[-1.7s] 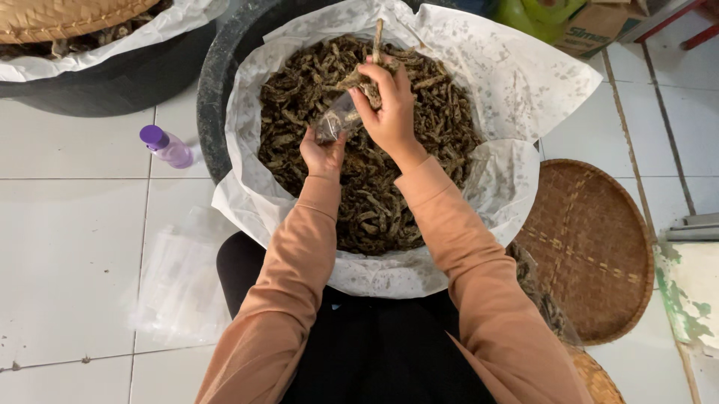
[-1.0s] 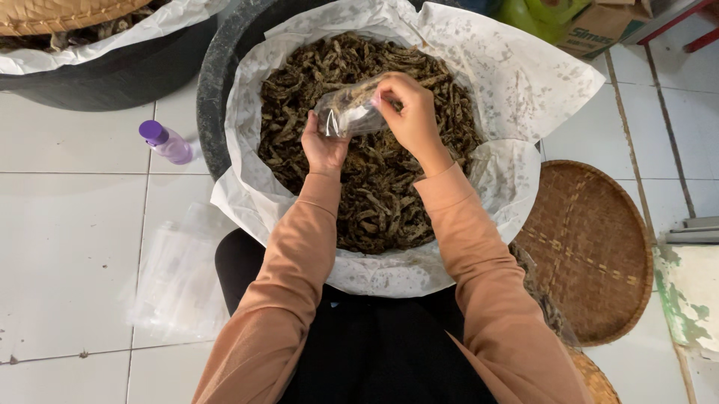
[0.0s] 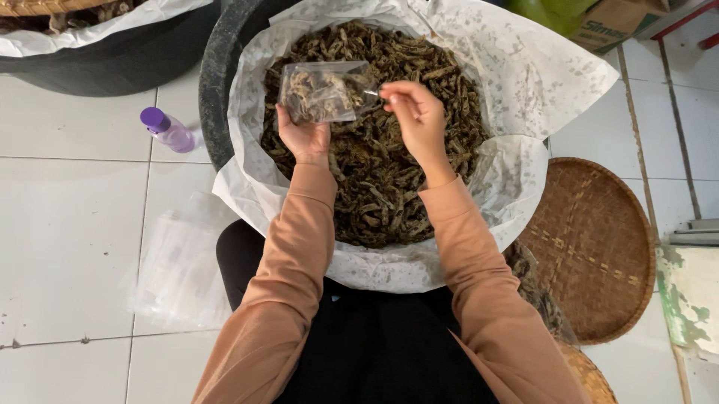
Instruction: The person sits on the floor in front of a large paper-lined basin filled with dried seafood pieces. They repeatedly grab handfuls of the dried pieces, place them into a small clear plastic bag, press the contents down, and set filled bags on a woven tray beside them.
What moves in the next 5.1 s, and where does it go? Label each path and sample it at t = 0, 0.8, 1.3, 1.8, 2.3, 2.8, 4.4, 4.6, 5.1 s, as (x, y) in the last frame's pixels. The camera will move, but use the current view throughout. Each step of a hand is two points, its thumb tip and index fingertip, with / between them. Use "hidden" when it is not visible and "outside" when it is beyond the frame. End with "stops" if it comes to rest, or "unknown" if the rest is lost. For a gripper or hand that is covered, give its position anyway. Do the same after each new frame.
small clear plastic bag: (327, 92) (338, 94) (343, 101) (348, 101) (349, 98) (422, 122) (524, 244) (534, 241) hidden
handful of dried seafood pieces: (319, 94) (419, 87) (371, 114) (386, 83) hidden hidden hidden hidden hidden
left hand: (277, 103)/(292, 81) (292, 107)/(308, 90) (305, 103)/(321, 88) (304, 109)/(320, 94) (312, 94)/(335, 80) (395, 106)/(419, 102) (160, 163)/(154, 165) (217, 233)/(166, 206) (234, 220)/(229, 215)
right hand: (382, 102)/(378, 93) (432, 96)/(445, 93) (378, 105)/(383, 96) (411, 84)/(418, 82) (397, 106)/(393, 98) (460, 145)/(460, 125) (504, 255)/(513, 246) (555, 247)/(570, 239) (521, 189)/(532, 178)

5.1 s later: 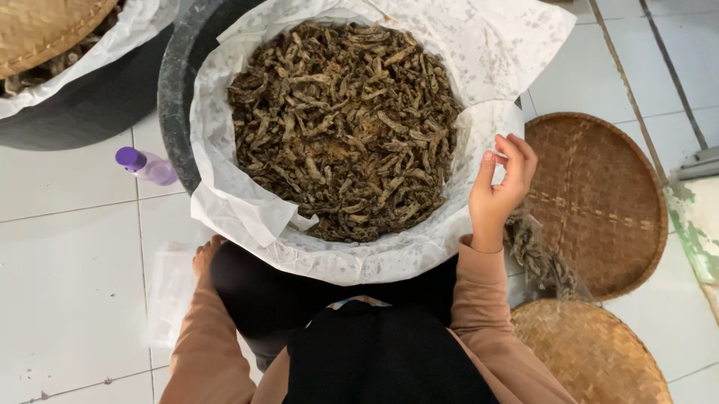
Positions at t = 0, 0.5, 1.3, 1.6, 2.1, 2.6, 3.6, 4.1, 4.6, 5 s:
small clear plastic bag: hidden (168, 228) (387, 119) (392, 121) (340, 98) (259, 114) (321, 110) (323, 113) (326, 103) (321, 96)
handful of dried seafood pieces: hidden hidden hidden hidden hidden hidden (396, 120) (392, 84) (372, 55) (346, 77)
left hand: (228, 240)/(223, 236) (135, 202)/(127, 217) (383, 173)/(362, 120) (400, 207)/(376, 138) (331, 119)/(353, 90) (206, 91)/(186, 98) (275, 116)/(300, 116) (283, 110)/(307, 110) (292, 105)/(315, 100) (294, 117)/(315, 113)
right hand: (490, 152)/(498, 139) (452, 120)/(455, 104) (407, 150)/(393, 129) (380, 174)/(368, 157) (361, 126)/(339, 104) (341, 170)/(309, 155) (394, 128)/(395, 117) (397, 93)/(383, 77) (361, 69)/(357, 55) (351, 83)/(341, 70)

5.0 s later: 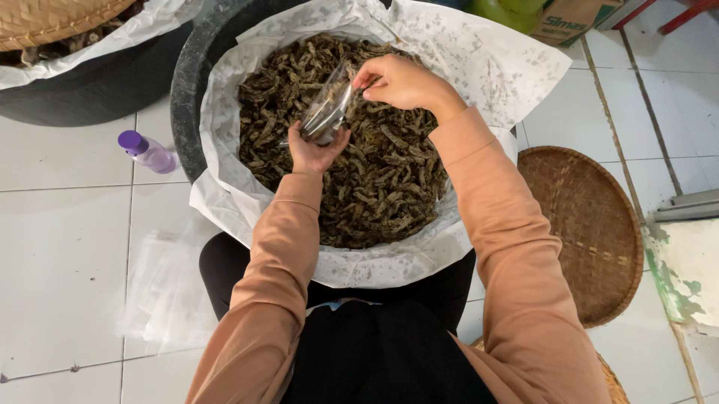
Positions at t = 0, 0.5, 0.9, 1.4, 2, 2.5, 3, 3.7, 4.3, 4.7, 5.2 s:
small clear plastic bag: (330, 105) (328, 98) (322, 110) (310, 107) (312, 107) (314, 105) (299, 109) (314, 115) (321, 121) (321, 116) (316, 112)
handful of dried seafood pieces: (357, 90) (353, 92) (373, 112) (356, 102) hidden hidden hidden hidden hidden hidden hidden
handful of dried seafood pieces: hidden hidden hidden hidden hidden hidden hidden (378, 179) (346, 112) (341, 118) hidden
left hand: (300, 123)/(321, 121) (294, 114)/(317, 108) (289, 107)/(314, 92) (263, 112)/(284, 96) (276, 109)/(298, 99) (273, 109)/(289, 97) (268, 114)/(279, 105) (281, 115)/(295, 107) (298, 120)/(311, 112) (297, 118)/(311, 110) (299, 109)/(321, 100)
right hand: (362, 96)/(354, 83) (355, 103)/(351, 83) (369, 118)/(374, 105) (364, 128)/(375, 120) (343, 122)/(327, 110) (375, 117)/(380, 118) (355, 175)/(342, 154) (376, 171)/(373, 169) (346, 111)/(351, 90) (356, 127)/(353, 110) (348, 130)/(342, 121)

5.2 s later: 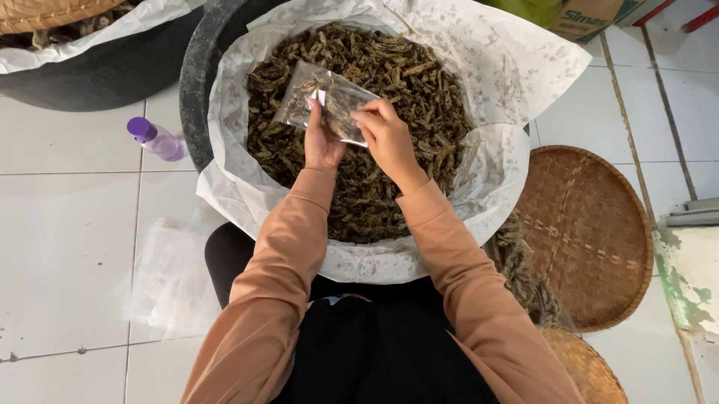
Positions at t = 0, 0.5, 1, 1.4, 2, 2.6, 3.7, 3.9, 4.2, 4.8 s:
small clear plastic bag: (326, 103) (312, 102) (315, 104) (337, 109) (342, 102) (548, 168) (514, 240) hidden hidden hidden
small clear plastic bag: hidden hidden hidden hidden hidden hidden hidden hidden (163, 208) (396, 131)
handful of dried seafood pieces: hidden hidden (370, 188) (366, 110) hidden hidden hidden hidden hidden hidden
left hand: (309, 100)/(331, 92) (295, 100)/(308, 90) (279, 108)/(293, 95) (300, 109)/(316, 97) (319, 98)/(339, 91) (423, 161)/(416, 120) (209, 232)/(181, 220) (205, 221)/(194, 219) (110, 176)/(107, 183) (375, 113)/(381, 94)
right hand: (358, 123)/(352, 114) (365, 213)/(349, 174) (373, 189)/(370, 189) (384, 132)/(385, 128) (372, 125)/(374, 116) (525, 197)/(562, 174) (545, 213)/(566, 203) (515, 186)/(534, 171) (461, 161)/(472, 141) (424, 94)/(438, 70)

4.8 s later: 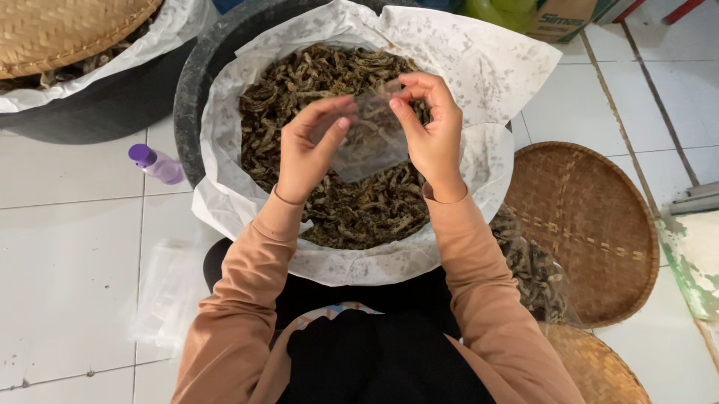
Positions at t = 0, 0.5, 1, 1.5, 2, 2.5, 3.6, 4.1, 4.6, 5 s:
small clear plastic bag: (368, 135) (347, 161) (307, 160) (369, 104) (367, 140) (301, 150) (340, 143) (345, 142) (334, 133) (336, 129)
handful of dried seafood pieces: hidden hidden hidden hidden hidden hidden (421, 149) (384, 113) (372, 113) (358, 125)
left hand: (347, 120)/(351, 102) (348, 143)/(342, 143) (347, 147)/(345, 143) (390, 168)/(390, 160) (373, 144)/(359, 119) (272, 122)/(250, 135) (294, 134)/(316, 138) (301, 135)/(327, 140) (291, 134)/(321, 131) (284, 134)/(315, 130)
right hand: (391, 99)/(401, 76) (386, 126)/(390, 102) (361, 146)/(353, 141) (383, 153)/(387, 115) (342, 131)/(339, 97) (390, 211)/(359, 195) (419, 157)/(423, 151) (378, 122)/(384, 104) (375, 131)/(369, 104) (380, 121)/(368, 106)

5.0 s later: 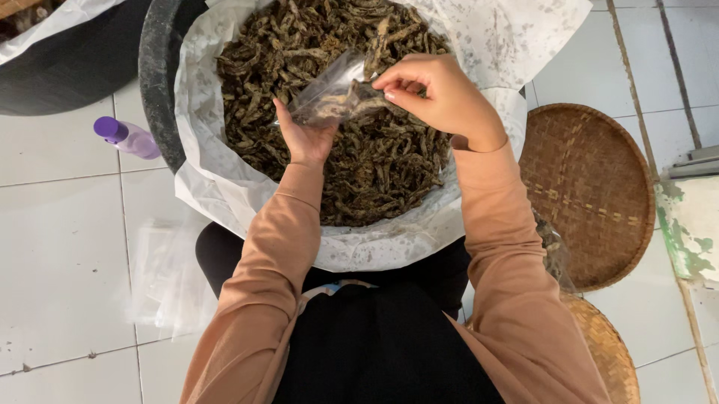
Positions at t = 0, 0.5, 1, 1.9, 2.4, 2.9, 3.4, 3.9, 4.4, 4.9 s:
small clear plastic bag: (331, 93) (338, 98) (303, 76) (312, 80) (314, 83) (322, 82) (323, 89) (317, 83) (318, 79) (312, 95)
handful of dried seafood pieces: (362, 97) (338, 106) (296, 86) hidden hidden hidden hidden hidden hidden hidden
handful of dried seafood pieces: hidden hidden hidden (379, 147) (431, 60) (373, 50) (367, 79) (358, 64) (340, 75) hidden
left hand: (274, 100)/(307, 93) (272, 93)/(316, 81) (239, 103)/(270, 76) (248, 107)/(274, 91) (253, 107)/(284, 92) (257, 105)/(291, 88) (259, 108)/(292, 93) (260, 105)/(296, 89) (256, 109)/(292, 85) (266, 99)/(280, 82)
right hand: (386, 92)/(374, 74) (358, 108)/(360, 99) (378, 226)/(360, 183) (385, 167)/(377, 142) (416, 81)/(418, 63) (381, 72)/(388, 46) (393, 71)/(369, 63) (374, 39)/(379, 31) (357, 91)/(363, 60) (357, 121)/(355, 120)

